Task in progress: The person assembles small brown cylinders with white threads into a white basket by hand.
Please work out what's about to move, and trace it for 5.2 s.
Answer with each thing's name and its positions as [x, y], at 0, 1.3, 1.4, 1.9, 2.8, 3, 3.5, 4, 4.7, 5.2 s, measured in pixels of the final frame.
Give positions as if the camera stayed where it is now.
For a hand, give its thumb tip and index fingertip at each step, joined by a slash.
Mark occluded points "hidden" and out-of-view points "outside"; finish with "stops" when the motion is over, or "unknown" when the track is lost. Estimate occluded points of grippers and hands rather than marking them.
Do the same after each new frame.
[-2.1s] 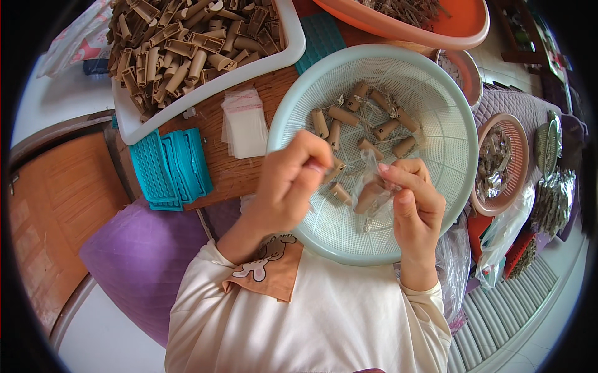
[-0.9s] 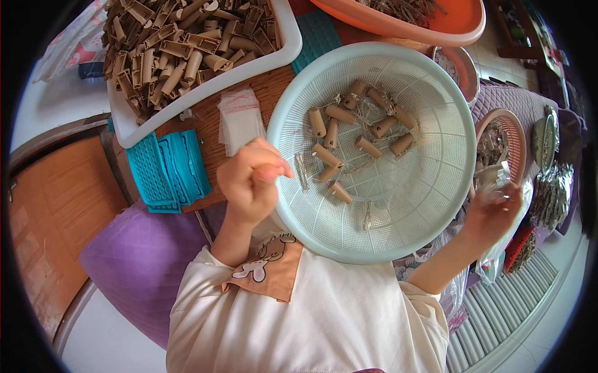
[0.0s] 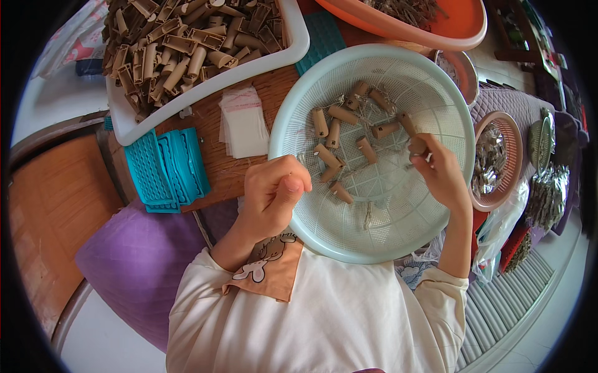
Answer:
brown cylinder: [418, 146] [406, 162] [404, 159] [383, 176] [375, 193] [372, 193] [358, 258] [388, 218] [389, 183] [391, 185]
small clear packet of screws: hidden [368, 175] [369, 181] [367, 184] [388, 165] [385, 166] [356, 190] [360, 182] [352, 172] [348, 182]
small clear self-seal bag: [246, 124] [246, 124] [246, 124] [246, 124] [238, 118] [232, 115] [317, 166] [340, 196] [339, 185] [348, 185]
left hand: [300, 179]/[303, 188] [369, 185]/[368, 170] [369, 195]/[368, 182] [368, 192]/[356, 181] [224, 118]/[220, 115] [217, 123]/[211, 118] [299, 192]/[292, 168] [341, 217]/[336, 187] [350, 206]/[348, 175] [365, 204]/[363, 175]
right hand: [416, 160]/[418, 142] [402, 169]/[397, 132] [389, 168]/[395, 134] [375, 196]/[375, 155] [401, 175]/[391, 158] [397, 174]/[387, 159] [379, 204]/[389, 186] [376, 190]/[380, 176] [376, 171]/[377, 161] [369, 180]/[370, 166]

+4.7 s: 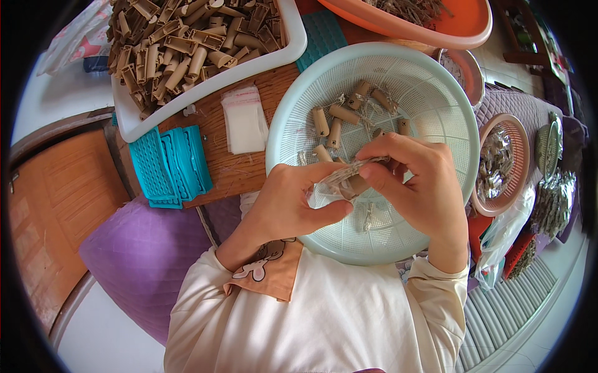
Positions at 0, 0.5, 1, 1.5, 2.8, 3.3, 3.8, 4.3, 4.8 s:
brown cylinder: [358, 184] [365, 184] [371, 184] [396, 187] [377, 181] [381, 188] [384, 194] [382, 193] [376, 219]
small clear packet of screws: [346, 173] [344, 182] [345, 179] [368, 180] [369, 178] hidden hidden hidden hidden
small clear self-seal bag: [332, 185] [341, 186] [358, 177] [375, 185] [382, 173] [374, 195] [381, 193] [374, 188] [381, 206]
left hand: [346, 207]/[346, 175] [361, 205]/[361, 176] [367, 190]/[371, 167] [387, 209]/[392, 171] [369, 175]/[347, 124] [358, 165]/[368, 152] [276, 112]/[277, 109] [369, 188]/[354, 177] [365, 180]/[364, 175]
right hand: [371, 171]/[372, 161] [364, 181]/[365, 167] [352, 211]/[370, 168] [375, 207]/[398, 168] [386, 175]/[370, 158] [367, 181]/[368, 153] [385, 185]/[383, 161] [388, 184]/[378, 156] [411, 214]/[389, 197]

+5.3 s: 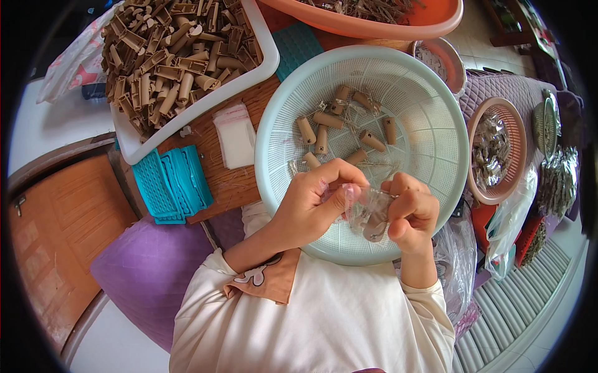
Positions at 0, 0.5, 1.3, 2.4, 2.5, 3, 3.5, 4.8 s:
brown cylinder: [390, 131] [390, 131] hidden [378, 114] [386, 136] [413, 135] hidden [357, 175]
brown cylinder: [372, 141] [372, 141] [369, 139] hidden hidden [391, 144] stops
left hand: [356, 188]/[360, 188] [365, 194]/[364, 189] [286, 174]/[288, 179] [332, 178]/[335, 195] [333, 180]/[332, 196] [327, 175]/[323, 184] [324, 174]/[319, 181] [325, 194]/[311, 170]
right hand: [384, 240]/[391, 220] [368, 216]/[399, 225] [374, 149]/[378, 131] [383, 129]/[383, 102] [387, 149]/[374, 122] [419, 137]/[416, 120] [364, 171]/[361, 159] [359, 190]/[355, 163]

